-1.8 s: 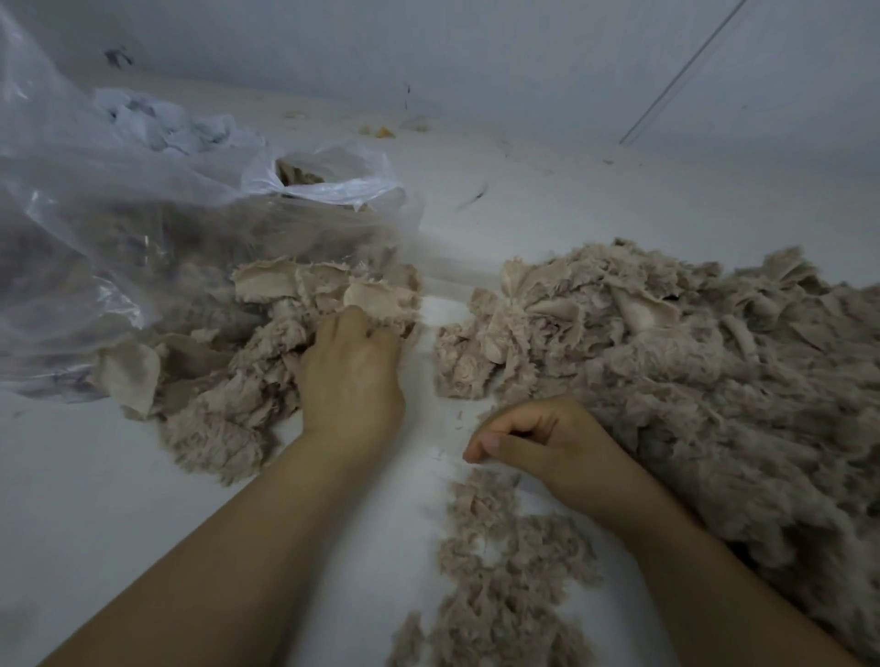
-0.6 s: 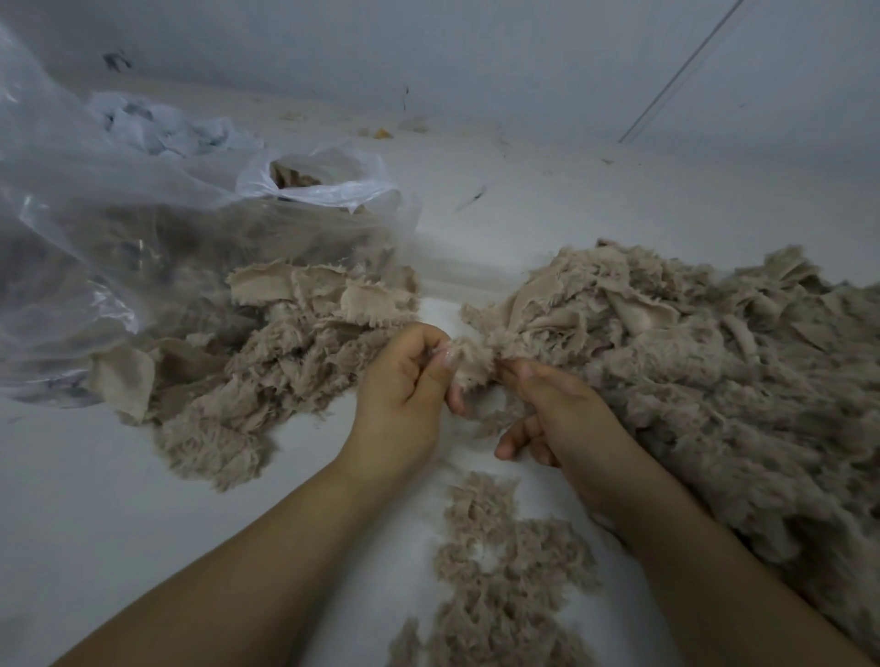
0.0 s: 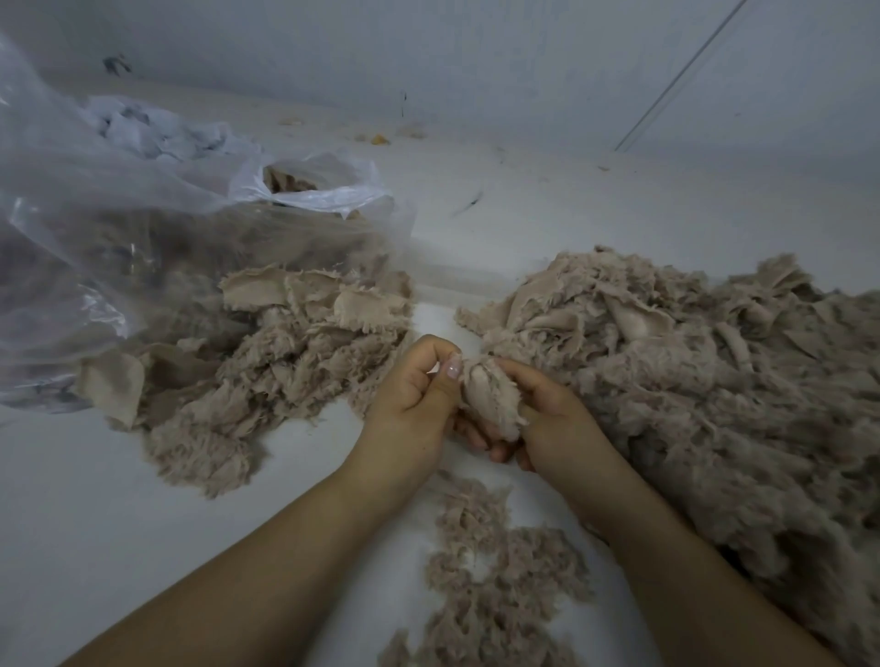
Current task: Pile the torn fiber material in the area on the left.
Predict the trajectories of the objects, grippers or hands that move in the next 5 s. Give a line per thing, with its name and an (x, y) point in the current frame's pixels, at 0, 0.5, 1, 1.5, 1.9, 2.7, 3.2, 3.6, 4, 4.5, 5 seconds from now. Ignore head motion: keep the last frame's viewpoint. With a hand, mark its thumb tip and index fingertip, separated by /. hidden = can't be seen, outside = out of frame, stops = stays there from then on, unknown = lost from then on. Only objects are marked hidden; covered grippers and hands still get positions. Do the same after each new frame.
frayed beige fiber clump: (491, 396) (465, 399) (472, 400) (469, 406) (487, 400) (495, 399) (492, 408) (491, 415) (454, 370) (487, 374) (343, 344)
left hand: (458, 357)/(468, 383) (434, 348)/(444, 377) (450, 351)/(451, 393) (482, 382)/(461, 397) (471, 366)/(453, 392) (474, 389)/(478, 401) (495, 390)/(478, 405) (488, 390)/(481, 413) (440, 350)/(443, 369) (446, 353)/(454, 390) (349, 352)/(342, 336)
right hand: (490, 391)/(471, 365) (501, 400)/(484, 374) (494, 384)/(487, 413) (497, 391)/(483, 405) (511, 389)/(493, 384) (519, 374)/(508, 399) (512, 387)/(502, 405) (514, 379)/(495, 385) (473, 480)/(444, 467) (503, 389)/(494, 421) (498, 402)/(483, 394)

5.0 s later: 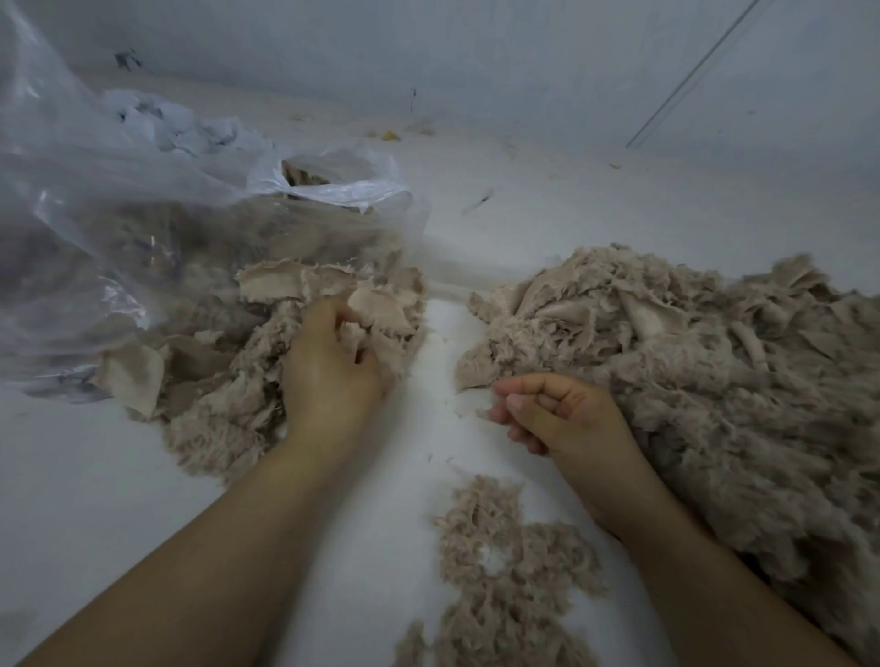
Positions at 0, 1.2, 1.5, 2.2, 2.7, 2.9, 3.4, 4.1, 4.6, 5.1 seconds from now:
rounded beige fiber scrap: (481, 366) (489, 398) (493, 412) (382, 389) stops
broad flat beige fiber scrap: hidden hidden hidden hidden (521, 394) (507, 389) (519, 395) (512, 394) (503, 389) (522, 440)
left hand: (363, 347)/(357, 331) (477, 362)/(493, 409) (489, 374)/(489, 423) (484, 390)/(501, 342) (507, 384)/(520, 392) (490, 375)/(500, 380) (509, 412)/(506, 390) (508, 378)/(496, 394) (514, 376)/(509, 395) (524, 421)/(510, 433)
right hand: (512, 398)/(497, 390) (528, 367)/(529, 424) (517, 375)/(514, 413) (535, 369)/(515, 351) (537, 362)/(516, 347) (515, 371)/(506, 369) (516, 381)/(509, 392) (524, 371)/(509, 387) (514, 382)/(510, 404) (520, 382)/(517, 406)

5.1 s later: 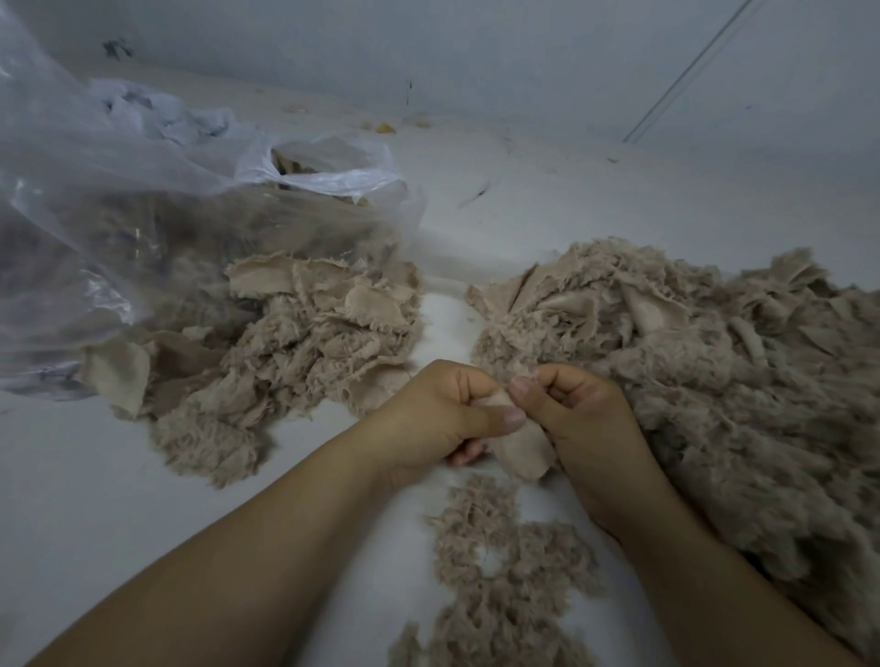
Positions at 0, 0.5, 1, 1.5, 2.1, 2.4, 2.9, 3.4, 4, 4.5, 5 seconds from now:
broad flat beige fiber scrap: (520, 437) (393, 340) (325, 348) stops
crumpled beige fiber clump: hidden hidden hidden (513, 324) (522, 378) (514, 376) (519, 370) (527, 367) (548, 367) (520, 380) (515, 384)
small heap of fiber shreds: (506, 586) (506, 586) (506, 586) (506, 586) (506, 586) (506, 586) (506, 586) (506, 586) (553, 661) (552, 629) (552, 629)
left hand: (522, 418)/(508, 430) (399, 353)/(389, 354) (445, 388)/(469, 353) (493, 338)/(514, 314) (516, 402)/(509, 412) (503, 366)/(489, 399) (501, 385)/(504, 397) (503, 395)/(500, 378) (543, 532)/(583, 544) (497, 397)/(460, 348) (485, 382)/(491, 392)
right hand: (517, 378)/(514, 403) (497, 455)/(465, 448) (525, 381)/(504, 368) (521, 374)/(508, 350) (538, 347)/(515, 329) (520, 368)/(520, 358) (510, 376)/(497, 359) (530, 371)/(510, 361) (541, 369)/(522, 346) (533, 383)/(519, 368) (544, 389)/(530, 338)

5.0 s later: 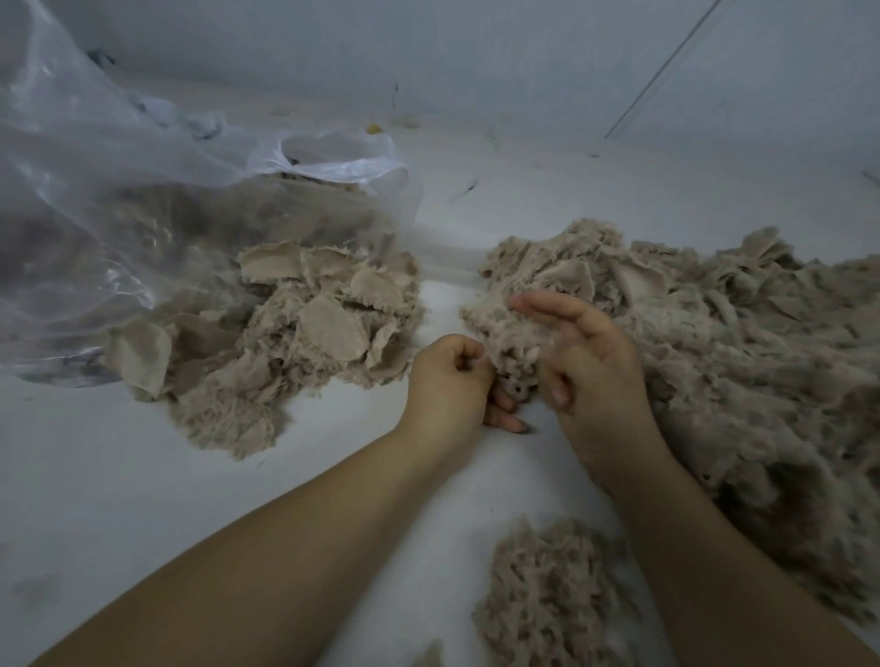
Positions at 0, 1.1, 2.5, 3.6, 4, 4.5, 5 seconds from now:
thin pale fiber scrap: hidden (492, 354) (492, 372) (496, 364) (499, 344) (530, 390) (492, 338)
left hand: (485, 355)/(491, 364) (476, 339)/(484, 346) (501, 337)/(498, 361) (480, 340)/(469, 359) (476, 327)/(474, 349) (521, 389)/(507, 372) (479, 342)/(472, 322)
right hand: (541, 354)/(526, 308) (530, 326)/(494, 341) (504, 349)/(515, 366) (532, 327)/(495, 339) (531, 329)/(512, 337) (511, 338)/(494, 353) (525, 319)/(510, 336)

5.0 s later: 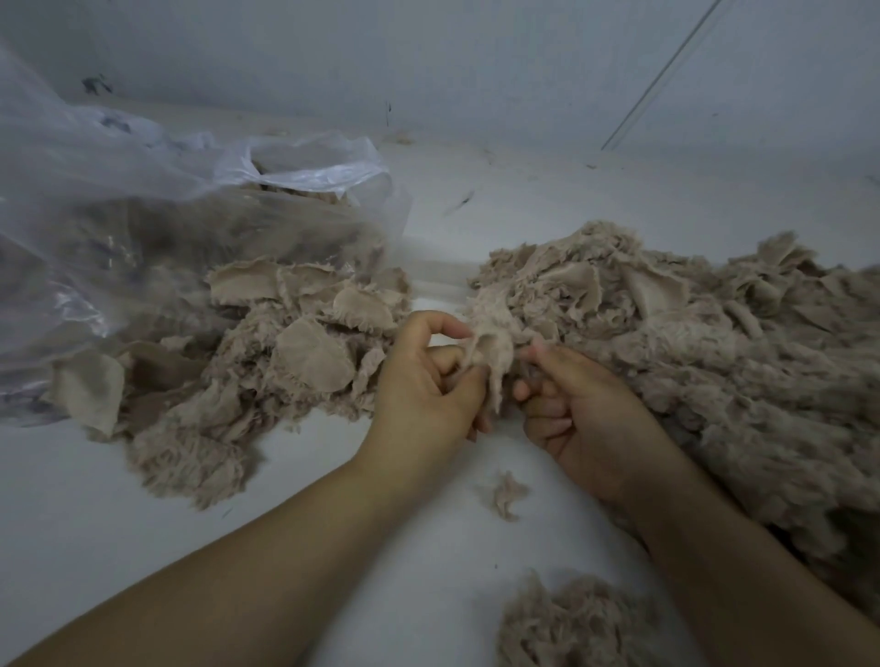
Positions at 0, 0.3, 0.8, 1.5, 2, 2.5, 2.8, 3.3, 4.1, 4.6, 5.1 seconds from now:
thin pale fiber scrap: (490, 360) (512, 399) (498, 378) (519, 423) (422, 337) hidden hidden hidden hidden hidden hidden
left hand: (475, 365)/(466, 343) (507, 374)/(491, 361) (468, 353)/(469, 364) (514, 389)/(504, 426) (417, 342)/(420, 341) (465, 380)/(451, 361) (475, 380)/(484, 379) (472, 346)/(475, 371) (496, 366)/(492, 370) (485, 356)/(495, 364) (469, 337)/(468, 360)
right hand: (526, 338)/(509, 357) (506, 372)/(502, 382) (512, 374)/(502, 365) (517, 362)/(505, 377) (520, 357)/(516, 376) (522, 353)/(506, 365) (530, 347)/(497, 338) (501, 373)/(497, 379) (525, 340)/(514, 364) (519, 358)/(521, 376) (525, 358)/(516, 367)

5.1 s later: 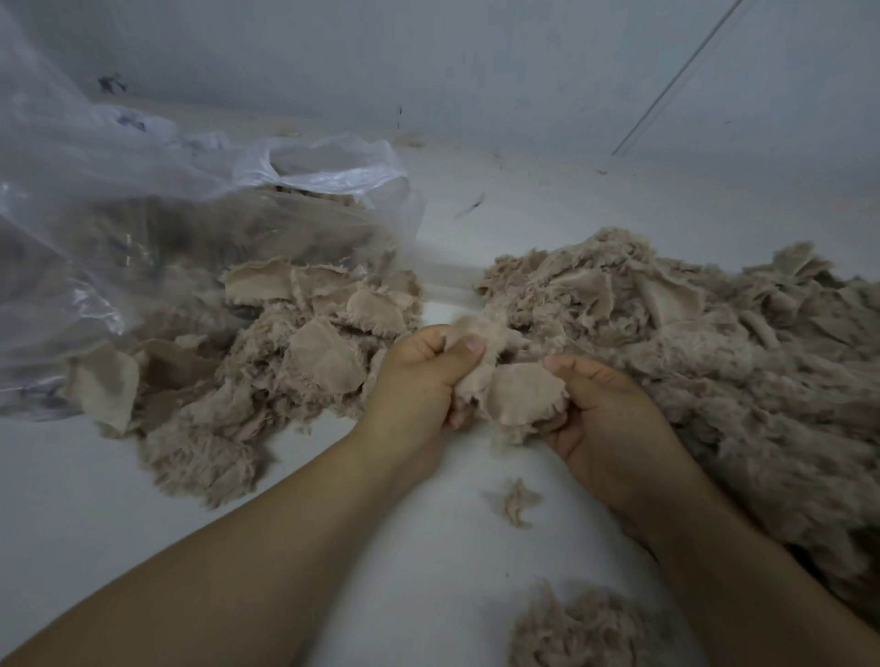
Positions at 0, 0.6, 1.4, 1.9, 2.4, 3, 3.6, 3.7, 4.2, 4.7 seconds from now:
layered beige fiber clump: (506, 381) (467, 357) (489, 359) (483, 363) (519, 381) (521, 385) (492, 384) (487, 381) (466, 356) (491, 362)
left hand: (482, 342)/(481, 365) (459, 329)/(457, 344) (493, 343)/(499, 345) (485, 341)/(493, 348) (491, 357)/(470, 369) (503, 364)/(507, 359) (502, 357)/(502, 357) (495, 353)/(499, 353) (471, 336)/(475, 346) (495, 341)/(498, 339)
right hand: (537, 364)/(529, 373) (538, 374)/(533, 371) (527, 365)/(497, 369) (523, 377)/(499, 363) (539, 353)/(502, 358) (520, 366)/(508, 381) (507, 390)/(492, 387) (500, 397)/(494, 402) (493, 431)/(484, 431) (498, 391)/(480, 417)

